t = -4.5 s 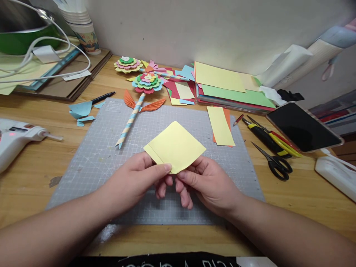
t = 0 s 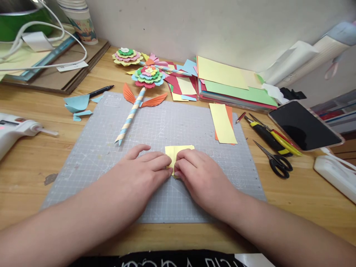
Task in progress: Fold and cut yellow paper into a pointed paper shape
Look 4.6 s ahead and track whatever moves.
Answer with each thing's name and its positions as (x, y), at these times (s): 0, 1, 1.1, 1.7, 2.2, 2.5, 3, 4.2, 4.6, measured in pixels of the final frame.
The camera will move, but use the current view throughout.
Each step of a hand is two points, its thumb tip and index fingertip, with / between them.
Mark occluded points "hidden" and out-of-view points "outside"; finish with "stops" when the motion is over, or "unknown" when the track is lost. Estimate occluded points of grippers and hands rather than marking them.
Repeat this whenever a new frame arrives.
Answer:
left hand: (160, 176)/(175, 179) (158, 179)/(174, 180) (158, 180)/(174, 180) (155, 181)/(171, 183) (157, 185)/(172, 181) (154, 183)/(171, 181) (157, 186)/(172, 182) (166, 178)/(173, 181) (166, 176)/(173, 181)
right hand: (176, 170)/(177, 174) (178, 171)/(177, 176) (178, 171)/(177, 175) (177, 170)/(179, 173) (179, 170)/(180, 176) (179, 170)/(180, 176) (179, 169)/(181, 175) (184, 170)/(189, 177) (189, 168)/(193, 174)

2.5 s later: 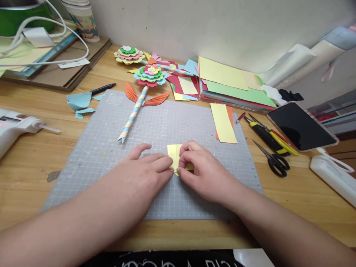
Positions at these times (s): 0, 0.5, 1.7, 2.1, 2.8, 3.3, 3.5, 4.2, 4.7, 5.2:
folded yellow paper square: (176, 157) (176, 157) (182, 158) (182, 158) (183, 157) (184, 158) stops
left hand: (157, 180)/(174, 179) (160, 183)/(175, 179) (169, 175)/(175, 179) (169, 173)/(175, 178) (173, 187)/(176, 187) (171, 181)/(176, 184) (171, 182)/(175, 186) (171, 183)/(179, 184) (171, 181)/(177, 185) (165, 173)/(174, 178)
right hand: (181, 168)/(182, 174) (181, 167)/(183, 173) (186, 168)/(190, 174) (191, 166)/(195, 172) (192, 162)/(201, 171) (198, 163)/(199, 167) (194, 164)/(198, 169) (191, 190)/(183, 170) (202, 183)/(191, 168) (202, 184)/(187, 169)

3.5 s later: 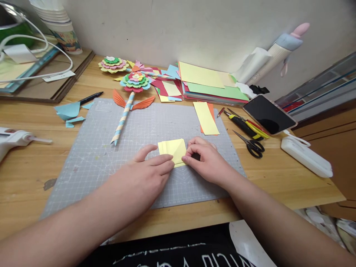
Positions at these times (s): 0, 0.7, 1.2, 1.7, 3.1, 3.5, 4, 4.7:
folded yellow paper square: (174, 152) (175, 151) (174, 152) (175, 152) (172, 152) (173, 153) (178, 149) (176, 169)
left hand: (163, 174)/(168, 178) (163, 175)/(172, 176) (163, 173)/(170, 176) (157, 167)/(166, 171) (156, 169)/(164, 171) (169, 170)/(159, 158) (168, 150)/(164, 142) (170, 158)/(173, 152)
right hand: (183, 157)/(188, 161) (182, 178)/(174, 163) (191, 171)/(182, 161) (190, 171)/(177, 161) (179, 164)/(175, 173) (179, 153)/(178, 134) (187, 147)/(185, 138) (177, 159)/(179, 164)

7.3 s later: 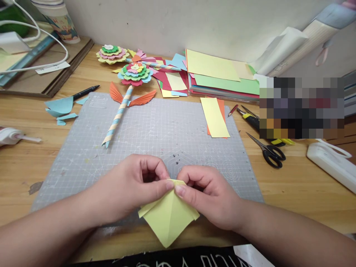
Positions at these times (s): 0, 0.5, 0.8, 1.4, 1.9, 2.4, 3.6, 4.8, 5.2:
folded yellow paper square: (169, 212) (171, 206) (170, 208) (172, 207) (174, 208) (172, 211) (179, 197) (172, 178) (170, 176)
left hand: (177, 194)/(166, 192) (177, 182)/(165, 190) (175, 190)/(165, 192) (177, 180)/(167, 190) (182, 187)/(167, 191) (175, 187)/(168, 196) (175, 173)/(171, 175) (170, 161)/(163, 168) (164, 157)/(153, 169)
right hand: (171, 193)/(185, 200) (176, 183)/(186, 194) (174, 187)/(187, 196) (175, 181)/(189, 196) (179, 180)/(191, 196) (171, 187)/(183, 203) (184, 168)/(193, 184) (181, 167)/(188, 182) (180, 166)/(175, 171)

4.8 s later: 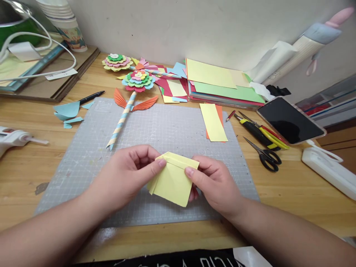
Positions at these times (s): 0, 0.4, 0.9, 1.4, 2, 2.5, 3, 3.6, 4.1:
folded yellow paper square: (174, 179) (172, 177) (176, 174) (177, 178) (177, 180) (180, 181) (178, 185) stops
left hand: (172, 162)/(165, 169) (167, 159)/(156, 171) (170, 161)/(162, 172) (171, 165)/(165, 176) (171, 169)/(170, 175) (172, 170)/(170, 180) (174, 170)/(167, 180) stops
right hand: (182, 169)/(189, 183) (181, 168)/(177, 172) (183, 163)/(180, 167) (187, 165)/(183, 156) (181, 169)/(180, 164) (183, 169)/(185, 174) (184, 171)/(185, 179) (177, 177)/(181, 177) (179, 175)/(183, 180)

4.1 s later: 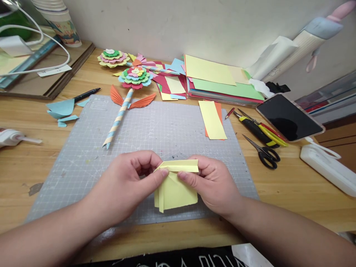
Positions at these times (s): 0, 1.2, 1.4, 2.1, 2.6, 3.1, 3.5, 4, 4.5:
folded yellow paper square: (176, 185) (174, 181) (174, 181) (174, 183) (176, 184) (174, 183) (177, 187) (176, 201) (176, 211)
left hand: (171, 171)/(164, 182) (168, 166)/(162, 178) (168, 165)/(162, 177) (169, 167)/(163, 178) (170, 169)/(163, 181) (170, 169)/(163, 179) (171, 172)/(162, 182) (173, 181)/(166, 191) (168, 189)/(166, 193)
right hand: (177, 174)/(181, 179) (180, 168)/(178, 172) (180, 168)/(179, 173) (176, 171)/(172, 172) (178, 172)/(176, 175) (175, 172)/(173, 172) (177, 172)/(178, 178) (171, 184)/(181, 192) (168, 199)/(182, 199)

